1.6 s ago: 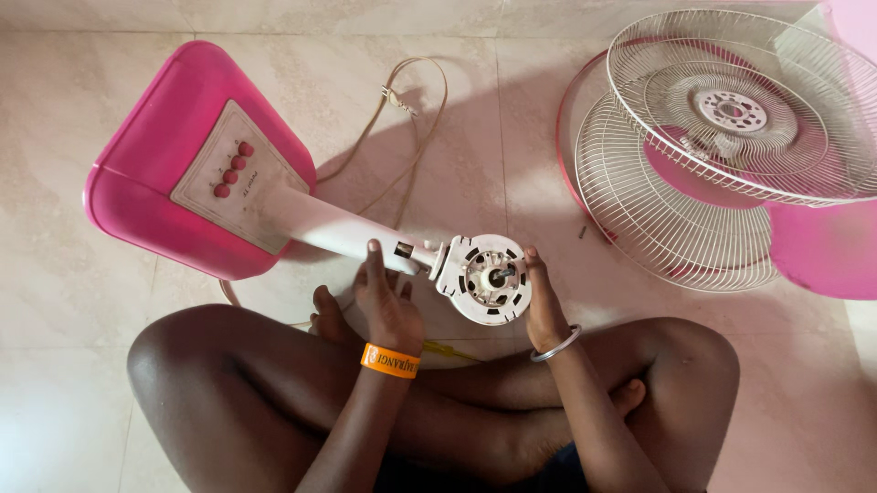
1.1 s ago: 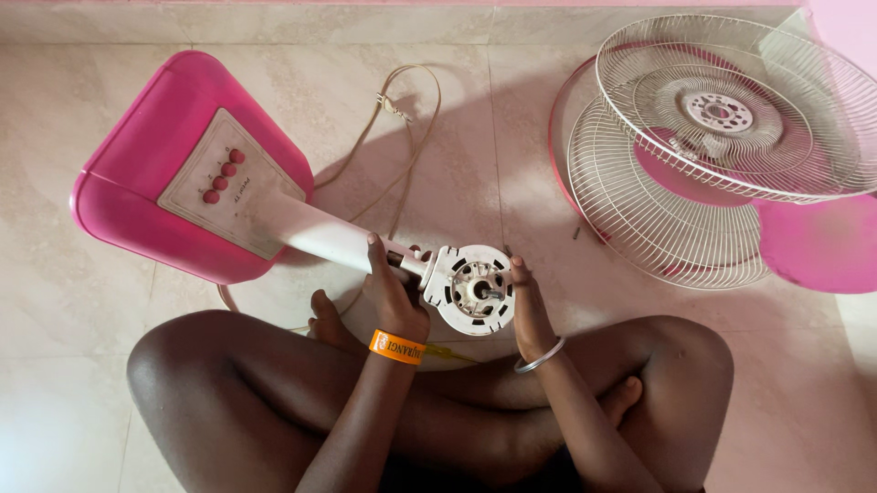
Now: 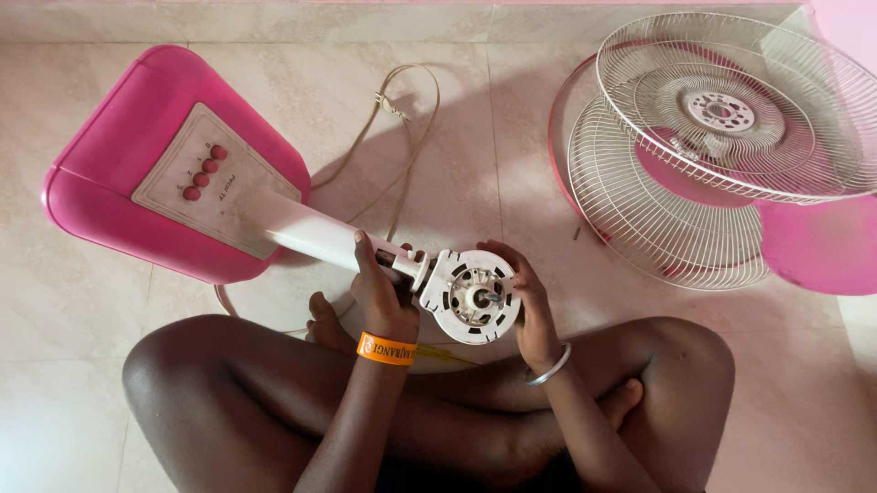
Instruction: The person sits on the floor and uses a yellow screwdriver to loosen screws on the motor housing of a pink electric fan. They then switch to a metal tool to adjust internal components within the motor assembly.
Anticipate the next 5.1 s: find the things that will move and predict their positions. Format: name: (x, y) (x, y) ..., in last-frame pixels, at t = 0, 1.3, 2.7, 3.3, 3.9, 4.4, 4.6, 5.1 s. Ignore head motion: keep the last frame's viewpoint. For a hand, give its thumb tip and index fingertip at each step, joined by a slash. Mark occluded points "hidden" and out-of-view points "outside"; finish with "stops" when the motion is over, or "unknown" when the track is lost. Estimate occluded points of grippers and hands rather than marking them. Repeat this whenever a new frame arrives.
thin metal tool: hidden (517, 268) (517, 268) (517, 268) (517, 268) (515, 277) (512, 276) (544, 268)
left hand: (357, 237)/(386, 245) (404, 253)/(400, 252) (394, 238)/(385, 251) (392, 237)/(389, 248) (392, 239)/(387, 250) (395, 241)/(387, 252) stops
right hand: (517, 278)/(490, 246) (497, 271)/(479, 265) (514, 261)/(511, 250) (488, 294)/(479, 243) (534, 263)/(536, 250) (510, 278)/(524, 266) (512, 281)/(524, 276) (547, 267)/(554, 263)

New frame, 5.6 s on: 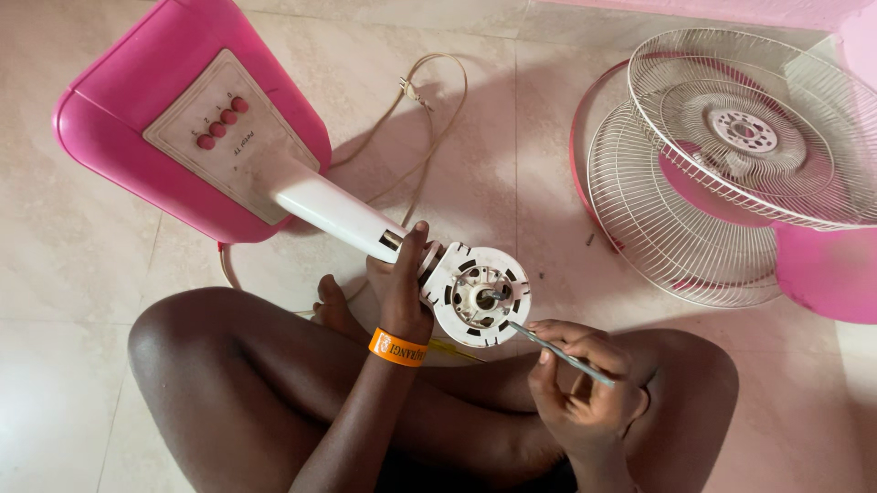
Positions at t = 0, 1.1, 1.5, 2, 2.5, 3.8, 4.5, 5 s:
thin metal tool: (560, 353) (522, 338) (520, 342) (531, 338) (525, 343) (512, 337) (560, 269) hidden
right hand: (541, 343)/(572, 343) (524, 326)/(556, 318) (519, 332)/(542, 329) (519, 320)/(553, 318) (513, 323)/(538, 328) (511, 326)/(525, 321) (574, 257)/(556, 262) (484, 275)/(473, 286)

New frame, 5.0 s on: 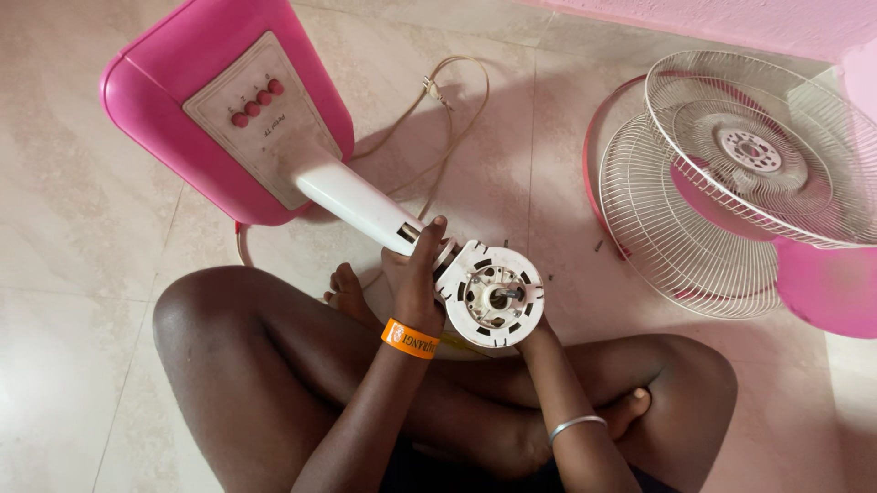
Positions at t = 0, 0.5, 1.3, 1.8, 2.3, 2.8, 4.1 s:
thin metal tool: hidden hidden hidden (548, 256) (552, 283) (522, 302) (526, 305)
left hand: (437, 224)/(423, 231) (451, 229)/(421, 232) (450, 236)/(448, 240) (447, 234)/(446, 243) (447, 231)/(446, 239) (447, 229)/(450, 240) (472, 287)/(412, 248)
right hand: (490, 275)/(479, 285) (497, 265)/(484, 272) (501, 265)/(482, 269) (537, 268)/(515, 258) (522, 293)/(525, 257) (499, 303)/(516, 296) (509, 301)/(524, 305)

